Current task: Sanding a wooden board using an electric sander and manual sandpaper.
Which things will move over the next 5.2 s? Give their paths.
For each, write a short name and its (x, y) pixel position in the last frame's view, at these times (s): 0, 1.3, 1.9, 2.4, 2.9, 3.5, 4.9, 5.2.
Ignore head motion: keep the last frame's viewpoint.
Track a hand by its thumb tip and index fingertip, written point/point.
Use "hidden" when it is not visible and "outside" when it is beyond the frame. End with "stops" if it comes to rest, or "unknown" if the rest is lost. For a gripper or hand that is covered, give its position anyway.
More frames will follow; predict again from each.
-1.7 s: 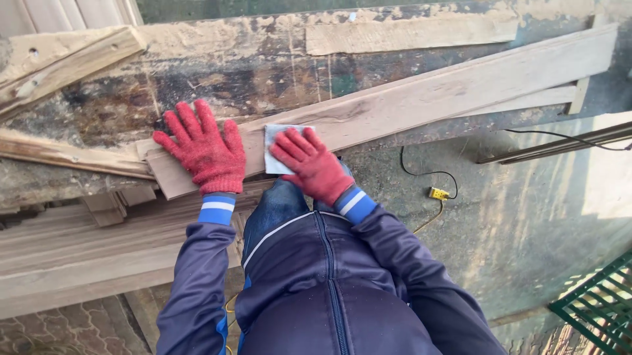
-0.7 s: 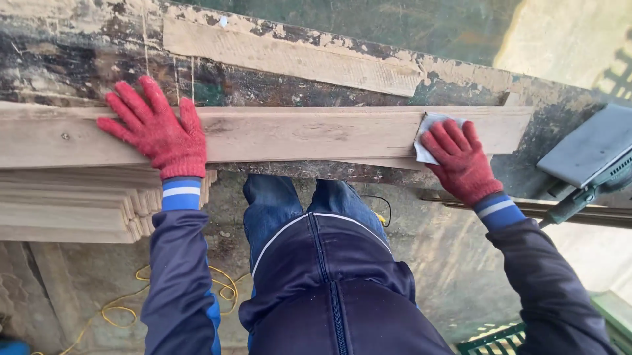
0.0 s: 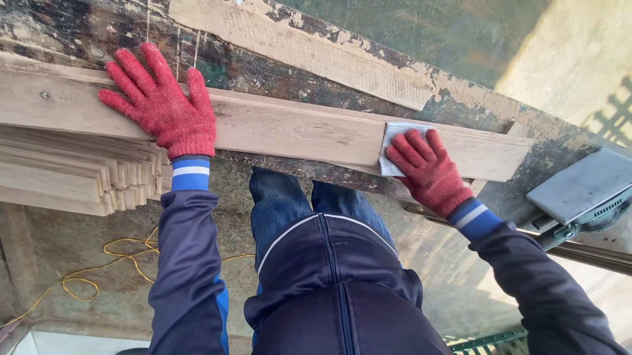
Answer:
white sandpaper sheet: (406, 149) (378, 148) (378, 153) (344, 151) (304, 142) (316, 145) (353, 152) (398, 150)
right hand: (393, 174)/(384, 143) (369, 175)/(353, 147) (372, 182)/(354, 155) (336, 182)/(322, 156) (306, 173)/(289, 144) (322, 175)/(304, 147) (353, 180)/(341, 155) (388, 176)/(374, 151)

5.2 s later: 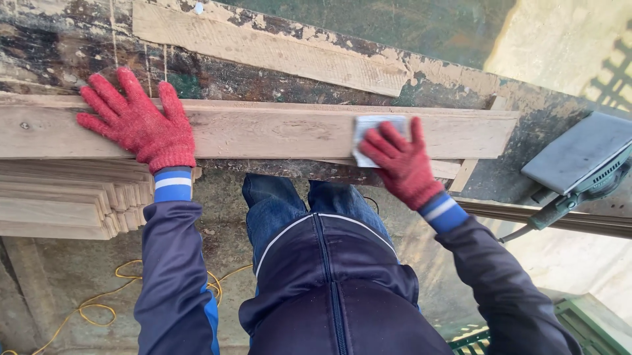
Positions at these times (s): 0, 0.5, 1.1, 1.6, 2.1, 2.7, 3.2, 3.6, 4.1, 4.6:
white sandpaper sheet: (379, 140) (360, 143) (388, 152) (463, 127) (429, 137) (485, 134) (263, 137) (227, 144) outside (63, 140)
long wide wooden board: (239, 129) (241, 132) (242, 132) (275, 131) (285, 133) (274, 134) (253, 124) (231, 131) (229, 129) (220, 126)
left hand: (168, 86)/(125, 71) (168, 86)/(127, 73) (168, 85)/(127, 72) (164, 88)/(128, 76) (169, 87)/(132, 76) (167, 88)/(132, 74) (170, 89)/(125, 74) outside outside/(6, 142) outside
right hand: (373, 167)/(354, 143) (355, 171)/(338, 146) (368, 176)/(363, 150) (426, 141)/(450, 117) (402, 152)/(423, 127) (446, 143)/(474, 123) (255, 182)/(249, 137) (223, 194)/(218, 147) outside (55, 186)/(62, 137)

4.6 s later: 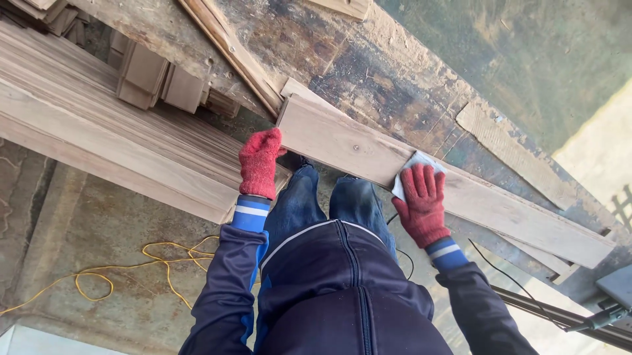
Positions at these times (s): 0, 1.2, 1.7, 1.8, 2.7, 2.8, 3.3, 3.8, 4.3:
white sandpaper sheet: (418, 177) (325, 129) (371, 173) (324, 153) (331, 148) (383, 151) (402, 139) (513, 197) (473, 179)
long wide wooden board: (449, 187) (455, 194) (459, 194) (459, 195) (467, 194) (469, 196) (469, 197) (484, 200) (490, 205)
left hand: (277, 131)/(276, 133) (283, 127)/(282, 130) (284, 132)/(283, 135) (284, 133)/(282, 135) (287, 132)/(286, 133) (288, 130)/(288, 131) (292, 131)/(289, 132) (371, 137)/(357, 113) (427, 150)/(409, 122)
right hand: (388, 204)/(400, 170) (303, 162)/(308, 125) (347, 197)/(349, 173) (310, 180)/(306, 156) (320, 178)/(323, 145) (359, 174)/(367, 145) (375, 158)/(391, 131) (486, 208)/(501, 191) (449, 195)/(464, 174)

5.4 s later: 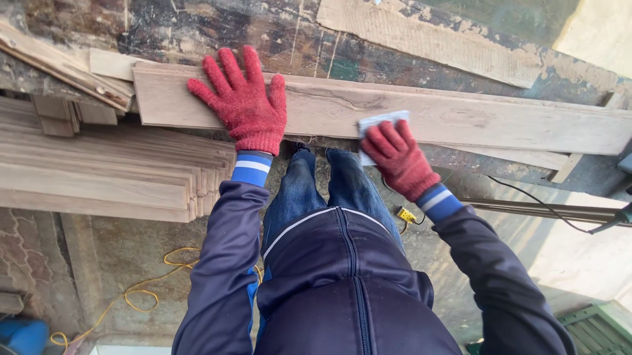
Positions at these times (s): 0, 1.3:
white sandpaper sheet: (383, 137) (446, 88)
long wide wooden board: (380, 113) (399, 113)
left hand: (282, 77)/(247, 48) (364, 67)/(327, 42)
right hand: (376, 157)/(361, 137) (433, 116)/(432, 88)

